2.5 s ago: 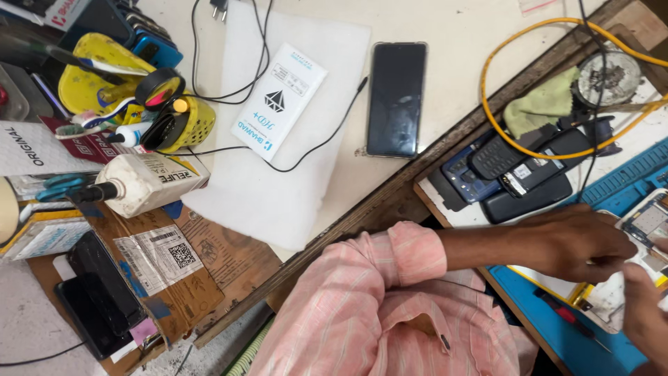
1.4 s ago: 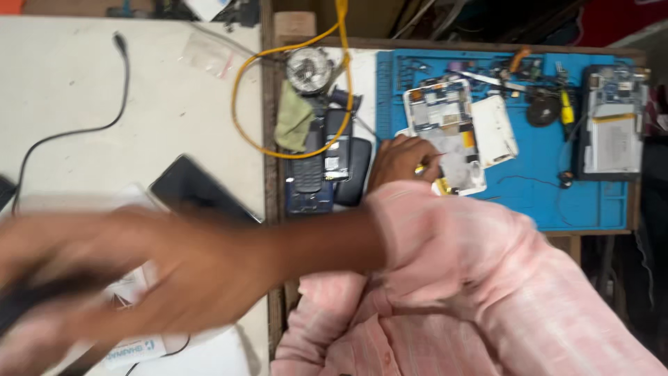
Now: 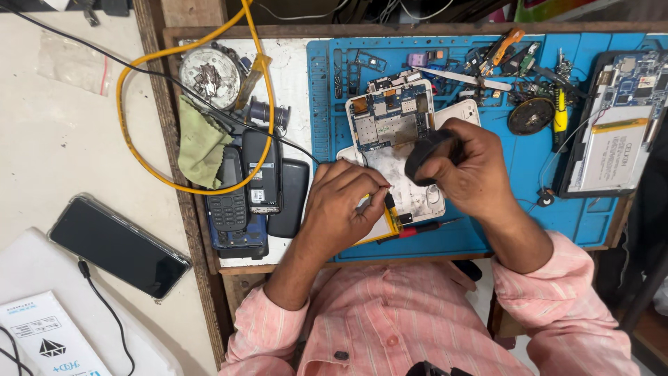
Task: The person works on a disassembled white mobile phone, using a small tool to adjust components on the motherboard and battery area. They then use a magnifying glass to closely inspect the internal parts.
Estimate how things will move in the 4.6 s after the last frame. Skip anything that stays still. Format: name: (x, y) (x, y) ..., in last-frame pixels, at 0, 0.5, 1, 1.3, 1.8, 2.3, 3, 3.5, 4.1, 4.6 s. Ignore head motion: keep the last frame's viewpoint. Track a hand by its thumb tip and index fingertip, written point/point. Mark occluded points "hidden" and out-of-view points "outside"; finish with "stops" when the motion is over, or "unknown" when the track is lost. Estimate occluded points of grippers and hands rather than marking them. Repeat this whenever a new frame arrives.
black magnifying glass: (430, 155) (404, 154) (396, 174) stops
left hand: (384, 192)/(380, 193) (384, 191)/(380, 192) (378, 196)/(382, 190) (379, 197)/(383, 186) (380, 202)/(382, 190) (382, 204)/(374, 195) (383, 209)/(372, 197) stops
right hand: (415, 168)/(431, 151) (423, 178)/(422, 128) (415, 193)/(435, 154) (412, 192)/(428, 150) (413, 191)/(420, 155) (414, 191)/(417, 153) (415, 190)/(423, 156) stops

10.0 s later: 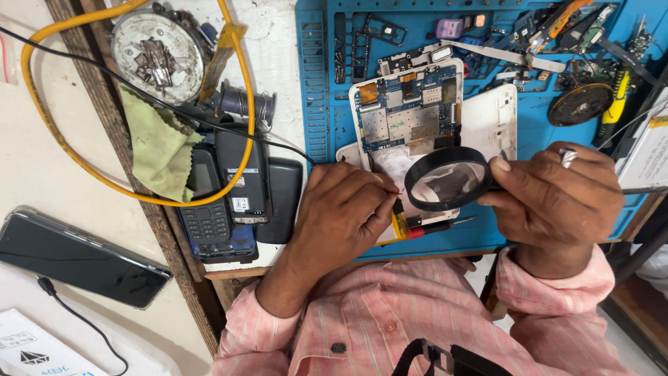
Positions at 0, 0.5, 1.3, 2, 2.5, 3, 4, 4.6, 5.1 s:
black magnifying glass: (450, 179) (468, 177) (457, 175) (494, 151) (553, 134) (559, 129) (458, 168) stops
right hand: (469, 196)/(500, 164) (485, 191)/(518, 160) (473, 188)/(500, 161) (510, 169)/(543, 136) (579, 153)/(614, 121) (585, 151)/(621, 117) (478, 178)/(503, 153) stops

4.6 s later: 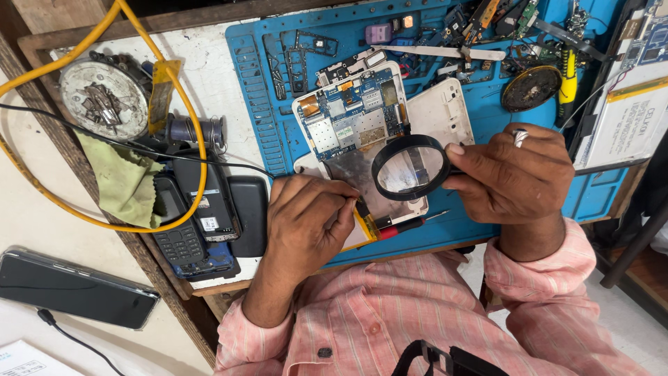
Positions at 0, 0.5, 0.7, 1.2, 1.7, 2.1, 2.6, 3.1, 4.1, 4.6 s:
black magnifying glass: (413, 167) (412, 168) (414, 171) (414, 173) (416, 175) (416, 177) stops
right hand: (436, 174)/(453, 149) (433, 176)/(452, 148) (435, 180)/(454, 154) (433, 181)/(454, 154) (436, 185)/(457, 158) (436, 187)/(457, 161) stops

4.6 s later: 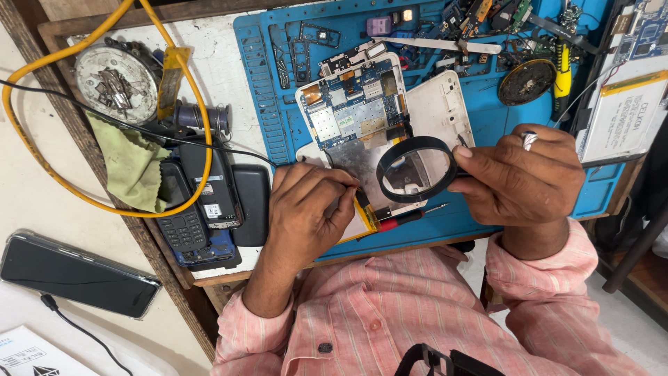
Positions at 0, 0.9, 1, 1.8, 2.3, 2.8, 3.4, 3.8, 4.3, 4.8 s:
black magnifying glass: (419, 169) (418, 170) (418, 170) (364, 189) (366, 174) (365, 176) stops
left hand: (354, 188)/(342, 199) (353, 189)/(341, 198) (353, 189)/(342, 198) (355, 197)/(347, 185) (355, 206)/(341, 199) stops
right hand: (437, 179)/(459, 151) (437, 178)/(457, 151) (437, 180)/(457, 153) (385, 195)/(395, 170) (385, 189)/(400, 160) (385, 189)/(398, 162) (385, 189)/(396, 161) (384, 190)/(397, 161) stops

